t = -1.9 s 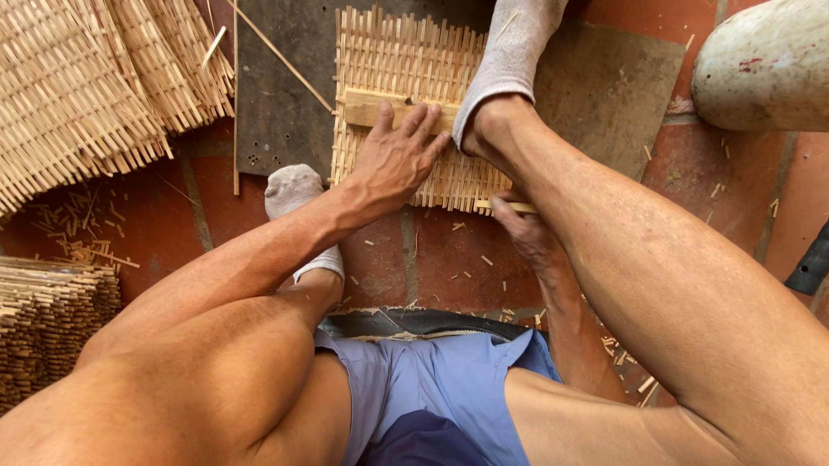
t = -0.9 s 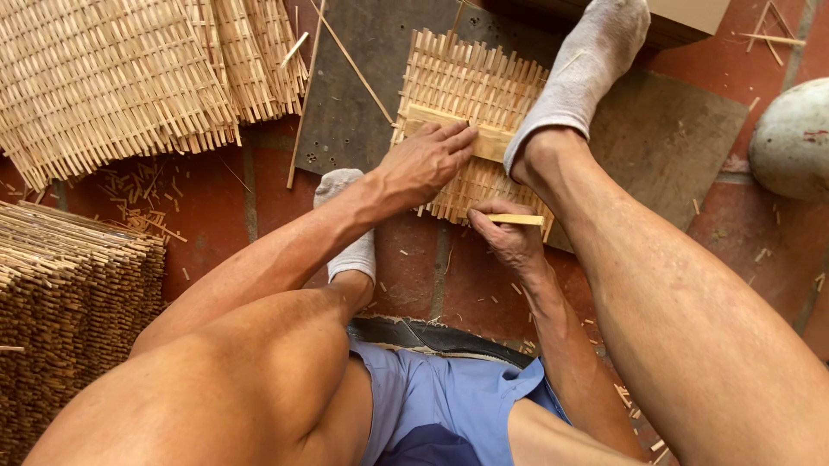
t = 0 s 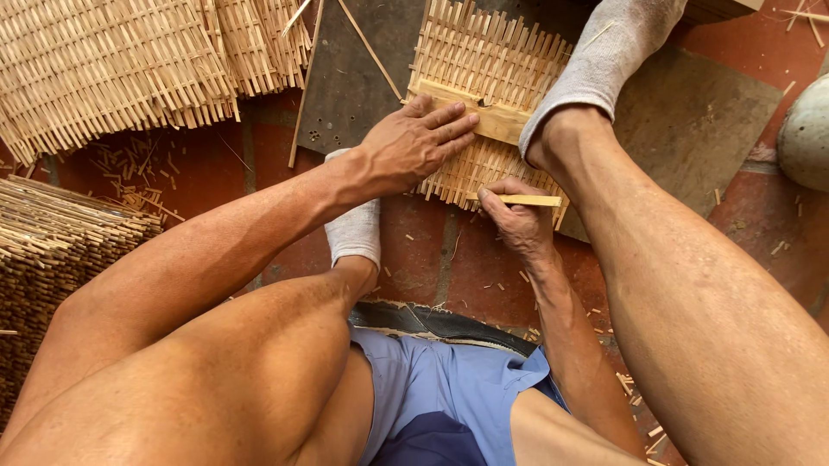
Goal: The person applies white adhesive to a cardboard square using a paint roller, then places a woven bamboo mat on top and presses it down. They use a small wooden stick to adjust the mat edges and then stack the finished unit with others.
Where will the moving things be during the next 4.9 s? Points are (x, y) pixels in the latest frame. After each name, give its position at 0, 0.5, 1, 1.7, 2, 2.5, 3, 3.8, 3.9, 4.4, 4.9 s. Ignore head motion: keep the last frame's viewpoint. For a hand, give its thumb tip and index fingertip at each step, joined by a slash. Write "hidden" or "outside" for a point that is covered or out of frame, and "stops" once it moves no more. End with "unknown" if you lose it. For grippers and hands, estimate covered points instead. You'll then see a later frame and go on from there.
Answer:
small flat wooden stick: (521, 199) (522, 200) (523, 192) (493, 186) (498, 184) (497, 181) (494, 169) (476, 181) (477, 180) stops
left hand: (443, 156)/(477, 129) (433, 162)/(474, 138) (432, 152)/(476, 131) (386, 167)/(376, 167) (386, 168)/(374, 174) (388, 159)/(379, 165) (394, 155)/(388, 160) (402, 171)/(396, 177) (402, 172)/(396, 180) (407, 161)/(406, 168) (408, 171)/(402, 180)
right hand: (484, 192)/(484, 196) (486, 192)/(487, 198) (490, 184)/(488, 189) (458, 180)/(458, 184) (460, 177)/(460, 181) (462, 177)/(463, 182) (459, 170)/(460, 174) (443, 180)/(444, 182) stops

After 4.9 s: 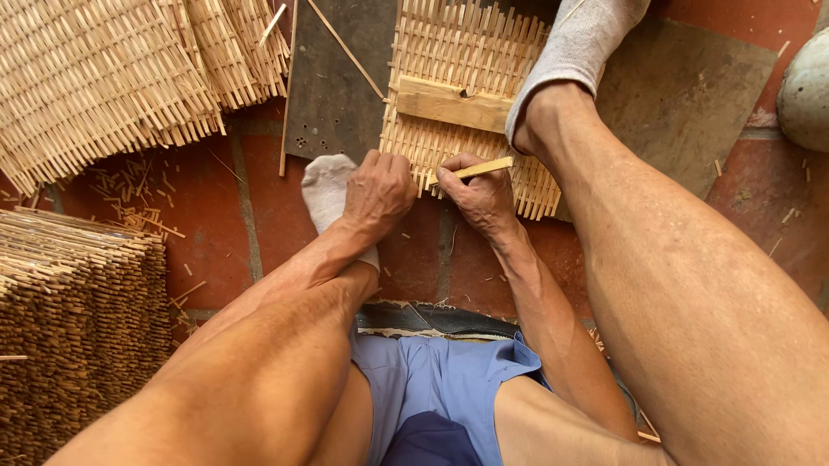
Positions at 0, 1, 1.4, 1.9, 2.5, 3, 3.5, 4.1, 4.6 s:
small flat wooden stick: (475, 170) (469, 170) (454, 147) (478, 133) (440, 178) (412, 143) (474, 143) (460, 147) (457, 139)
left hand: (401, 167)/(396, 177) (388, 173)/(395, 158) (411, 164)/(420, 154) (422, 158)/(430, 152) (402, 192)/(413, 193) (421, 271)/(430, 272) (379, 163)/(375, 158) (380, 159)/(374, 161) (383, 150)/(376, 154)
right hand: (440, 172)/(442, 174) (449, 177)/(449, 173) (442, 167)/(443, 169) (443, 166)/(444, 165) (426, 177)/(426, 174) (414, 161)/(431, 167) (433, 143)/(430, 152) (420, 156)/(422, 159) (425, 144)/(425, 151)

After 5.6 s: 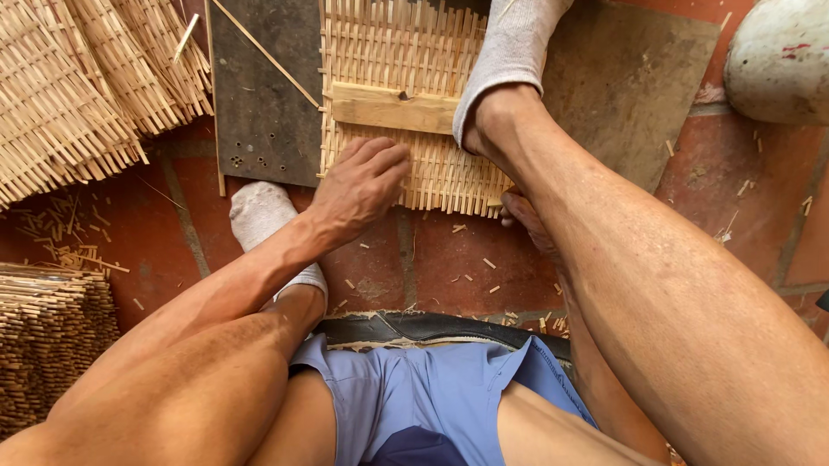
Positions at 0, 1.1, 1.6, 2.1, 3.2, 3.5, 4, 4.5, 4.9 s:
small flat wooden stick: (497, 202) (505, 195) (493, 181) (498, 182) (477, 179) (469, 178) (528, 191) (546, 221) (560, 245)
long wooden block: (402, 110) (402, 110) (402, 110) (402, 110) (402, 110) (402, 110) (402, 110) (402, 110) (434, 101)
left hand: (404, 180)/(407, 161) (393, 193)/(389, 158) (387, 189)/(385, 158) (394, 208)/(388, 166) (373, 177)/(370, 155) (364, 170)/(365, 153) (416, 211)/(427, 171) (433, 237)/(457, 179) (415, 112)/(410, 61)
right hand: (465, 93)/(471, 98) (468, 81)/(472, 85) (486, 155)/(487, 158) (470, 180)/(471, 185) (437, 176)/(438, 183) (430, 173)/(431, 180) (474, 95)/(479, 98) (457, 71)/(471, 66) (453, 112)/(472, 100)

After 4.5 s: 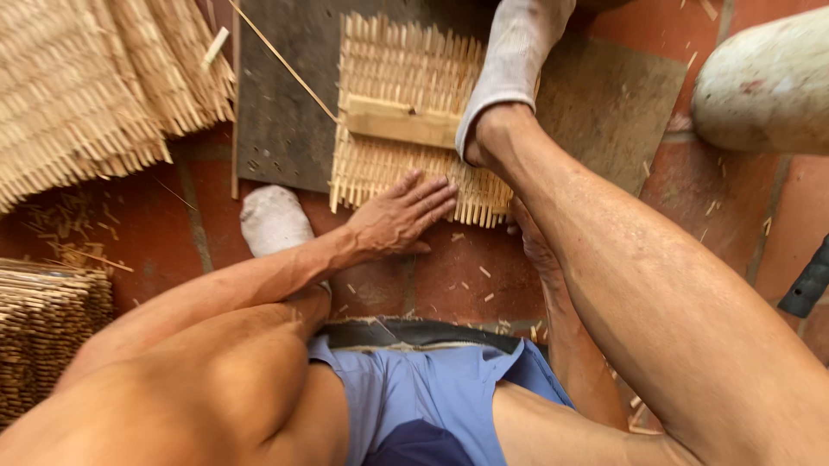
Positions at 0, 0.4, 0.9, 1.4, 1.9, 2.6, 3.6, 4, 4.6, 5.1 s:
small flat wooden stick: (535, 238) (549, 260) (568, 289) stops
long wooden block: (408, 123) (442, 119) (275, 128) (225, 190) stops
paint roller with black handle: (810, 272) (810, 272) (810, 272) outside outside outside outside outside hidden outside
left hand: (428, 252)/(452, 198) (416, 135)/(414, 91) (281, 179)/(246, 149) (248, 230)/(202, 207) (311, 206)/(303, 182) (322, 185)/(318, 162) (350, 136)/(341, 96) (350, 136)/(340, 97) (361, 137)/(352, 99) (366, 146)/(358, 106)
right hand: (456, 102)/(468, 98) (452, 137)/(469, 127) (749, 310)/(784, 320) (770, 236)/(810, 248) outside outside outside outside outside outside

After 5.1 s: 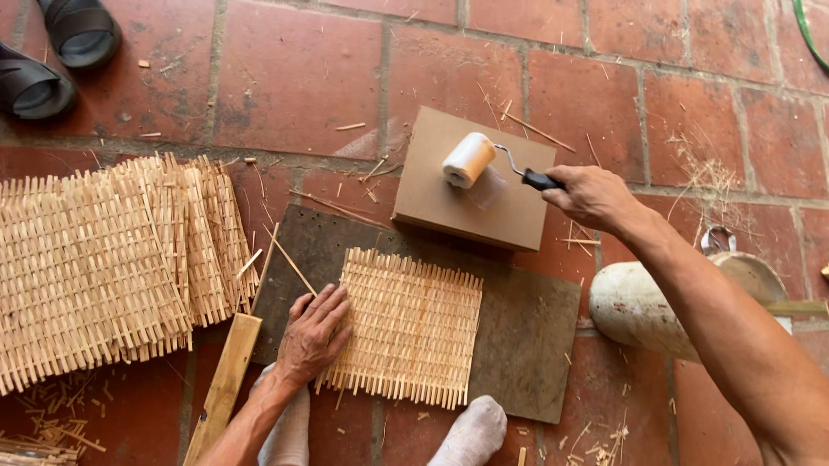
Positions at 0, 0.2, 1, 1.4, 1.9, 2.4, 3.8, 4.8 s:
paint roller with black handle: (508, 166) (500, 164) (491, 169) (578, 209) (545, 207) (490, 160) (509, 190) (561, 222)
right hand: (544, 194)/(544, 179) (540, 188)/(543, 180) (535, 195)/(534, 184) (611, 228)/(617, 219) (583, 225)/(585, 216) (525, 187)/(526, 187) (546, 223)/(546, 216) (585, 248)/(584, 241)

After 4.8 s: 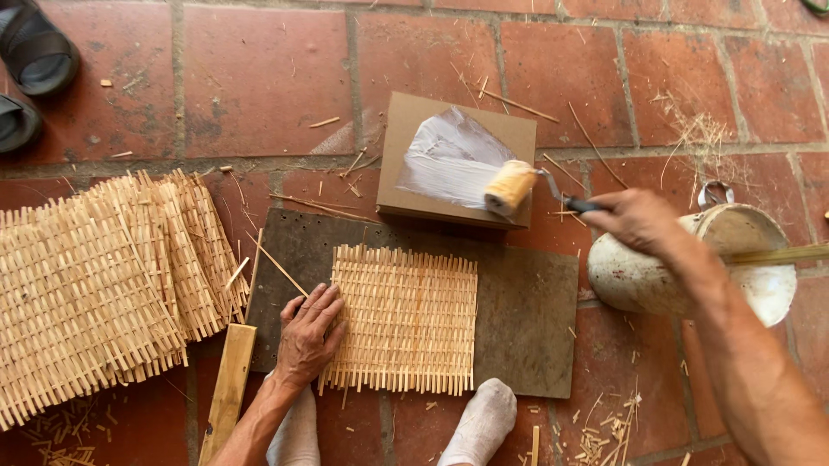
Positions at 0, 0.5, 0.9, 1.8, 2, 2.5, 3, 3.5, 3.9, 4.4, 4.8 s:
paint roller with black handle: (549, 193) (525, 156) (458, 117) (541, 132) (517, 122) (549, 217) (535, 162) (482, 166) (450, 188) (475, 221) (577, 169)
left hand: (344, 324)/(340, 299) (348, 320)/(342, 294) (346, 324)/(341, 297) (346, 327)/(340, 300) (347, 324)/(341, 296) (347, 322)/(343, 298) (344, 325)/(340, 299) (357, 253)/(348, 229) (384, 230)/(370, 189) (360, 247)/(354, 222) (378, 220)/(370, 189)
right hand: (575, 216)/(575, 209) (561, 167)/(564, 162) (498, 123)/(511, 119) (567, 138)/(577, 139) (546, 131)/(554, 132) (560, 251)/(568, 263) (533, 192)/(536, 212) (497, 200)/(503, 208) (448, 218)/(454, 232) (498, 251)/(500, 249) (554, 212)/(557, 212)

